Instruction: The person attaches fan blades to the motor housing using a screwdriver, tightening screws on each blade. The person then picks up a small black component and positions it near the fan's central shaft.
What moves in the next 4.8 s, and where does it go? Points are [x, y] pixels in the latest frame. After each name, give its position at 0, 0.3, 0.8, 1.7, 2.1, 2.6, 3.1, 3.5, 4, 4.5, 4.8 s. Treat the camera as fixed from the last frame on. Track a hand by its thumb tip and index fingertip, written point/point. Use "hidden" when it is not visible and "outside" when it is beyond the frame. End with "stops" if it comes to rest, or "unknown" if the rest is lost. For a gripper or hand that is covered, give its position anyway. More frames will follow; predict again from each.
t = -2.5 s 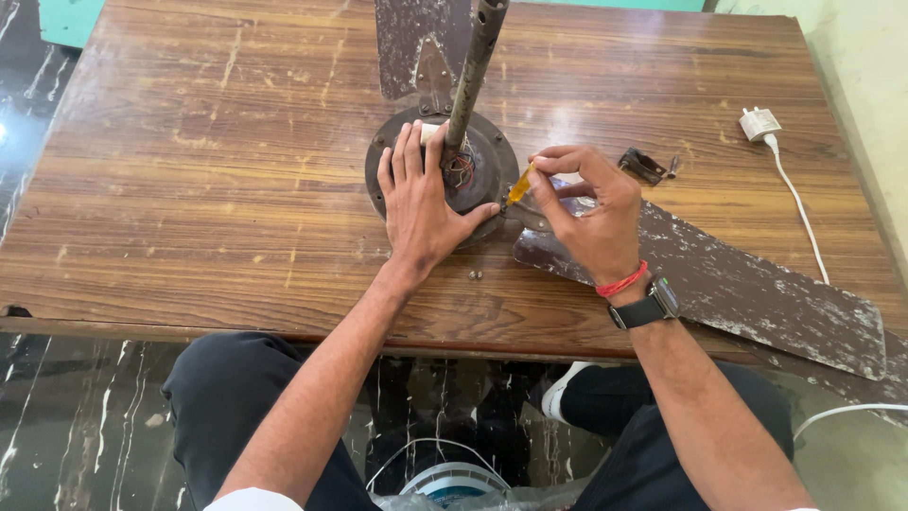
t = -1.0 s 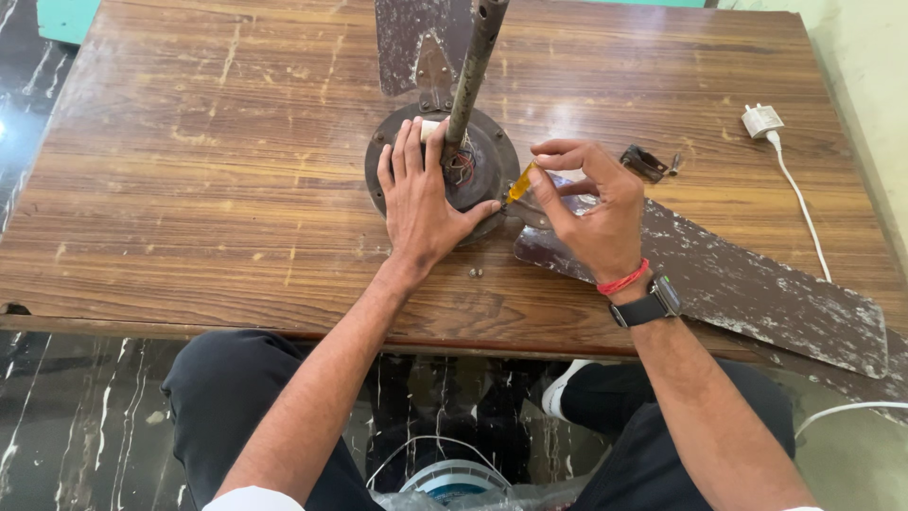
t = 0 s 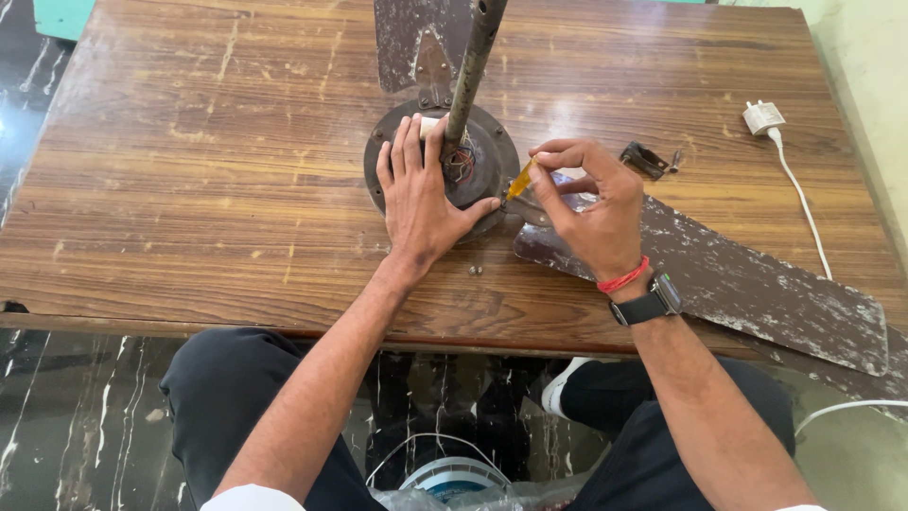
yellow screwdriver: [521, 180] [521, 178] [521, 179] [521, 180] [521, 179] [521, 180] [523, 181] [524, 180] [543, 197] [557, 195] [552, 208]
left hand: [499, 204]/[441, 116] [497, 205]/[441, 115] [497, 204]/[441, 116] [498, 206]/[442, 117] [498, 205]/[443, 117] [497, 205]/[442, 117] [498, 205]/[442, 117] [497, 206]/[442, 116] [493, 201]/[436, 117] [486, 172]/[404, 126] [485, 185]/[418, 120]
right hand: [533, 170]/[539, 163] [534, 172]/[539, 164] [536, 170]/[539, 160] [527, 175]/[535, 160] [527, 175]/[533, 154] [527, 177]/[537, 154] [527, 178]/[538, 157] [526, 177]/[540, 158] [547, 178]/[560, 151] [548, 196]/[530, 182] [540, 203]/[529, 202]

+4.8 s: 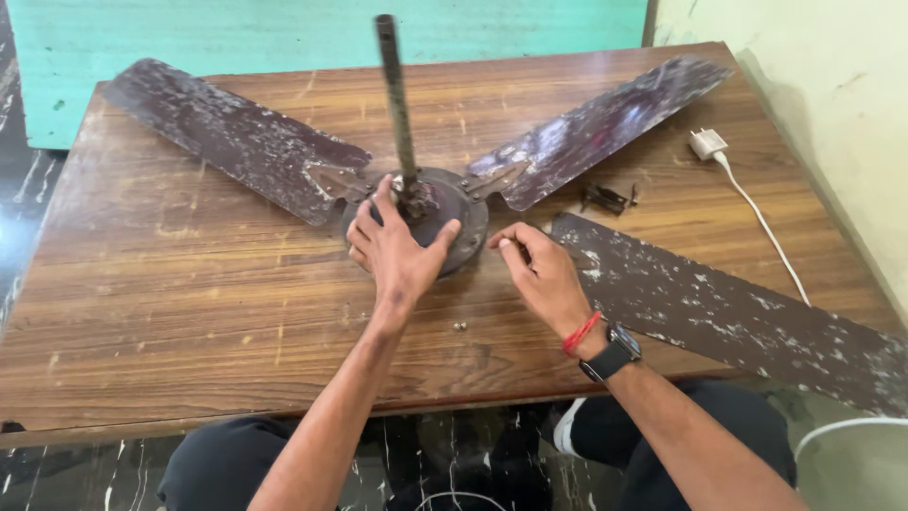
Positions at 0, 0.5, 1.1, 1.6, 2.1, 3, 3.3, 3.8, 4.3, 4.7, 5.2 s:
ceiling fan motor with shaft and blades: [417, 221] [429, 225] [431, 223] [435, 211] [432, 210] [431, 216] stops
worn brown fan blade: [724, 312] [724, 312] [724, 312] [724, 312] [725, 304] [690, 311] [688, 312] stops
left hand: [455, 229]/[384, 179] [449, 295]/[392, 185] [457, 287]/[399, 184] [493, 255]/[408, 181] [482, 253]/[398, 183] [478, 275]/[416, 217] [476, 271]/[407, 221] stops
right hand: [505, 242]/[495, 241] [490, 250]/[495, 252] [503, 244]/[504, 246] [524, 232]/[514, 223] [533, 264]/[547, 227] [493, 275]/[503, 236] [491, 277]/[498, 232] [484, 273]/[503, 238] [488, 274]/[502, 238] stops

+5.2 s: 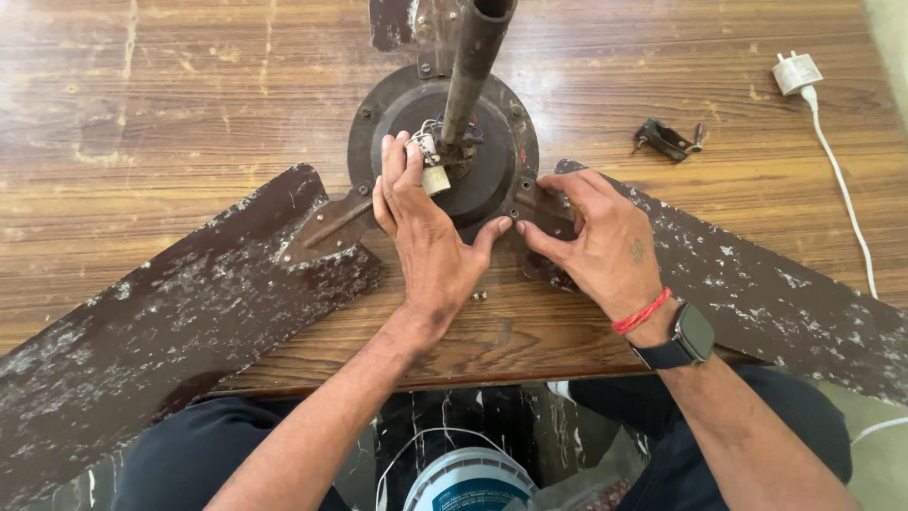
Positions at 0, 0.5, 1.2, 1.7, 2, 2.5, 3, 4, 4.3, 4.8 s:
left hand: [506, 220]/[414, 146] [503, 219]/[417, 148] [500, 218]/[416, 148] [499, 217]/[414, 150] [499, 217]/[414, 150] [505, 218]/[401, 133] [507, 219]/[410, 132] stops

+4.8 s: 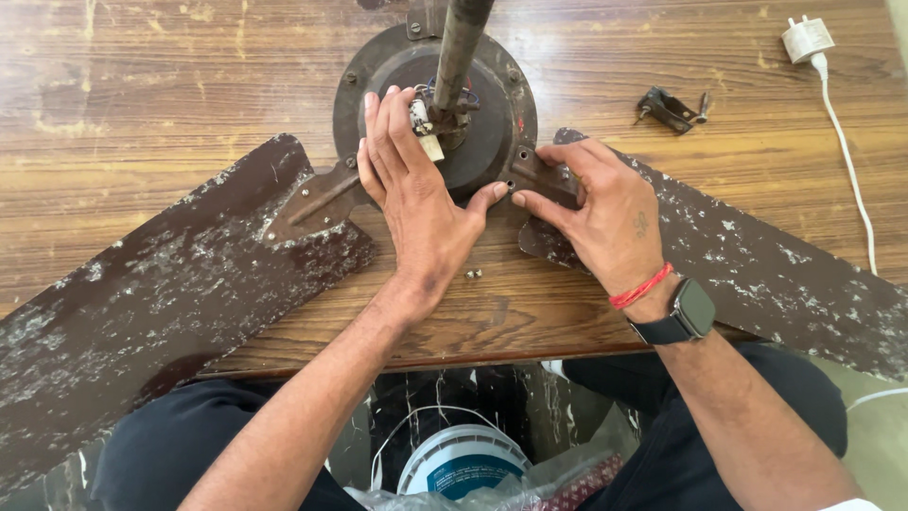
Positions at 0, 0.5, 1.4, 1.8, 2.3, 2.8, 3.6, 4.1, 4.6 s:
yellow screwdriver: hidden [579, 190] [569, 199] [564, 203] [566, 179] [568, 175] [569, 173] [599, 137] [565, 139]
small metal screw: [478, 273] [478, 273] [475, 275] [512, 199] [525, 159] [524, 159] [521, 157] stops
right hand: [516, 199]/[541, 155] [513, 200]/[539, 156] [480, 286]/[487, 272] [525, 212]/[520, 195] [536, 168]/[525, 139] [531, 166]/[531, 148] [524, 166]/[536, 152] [603, 122]/[600, 91] [571, 133]/[579, 118]

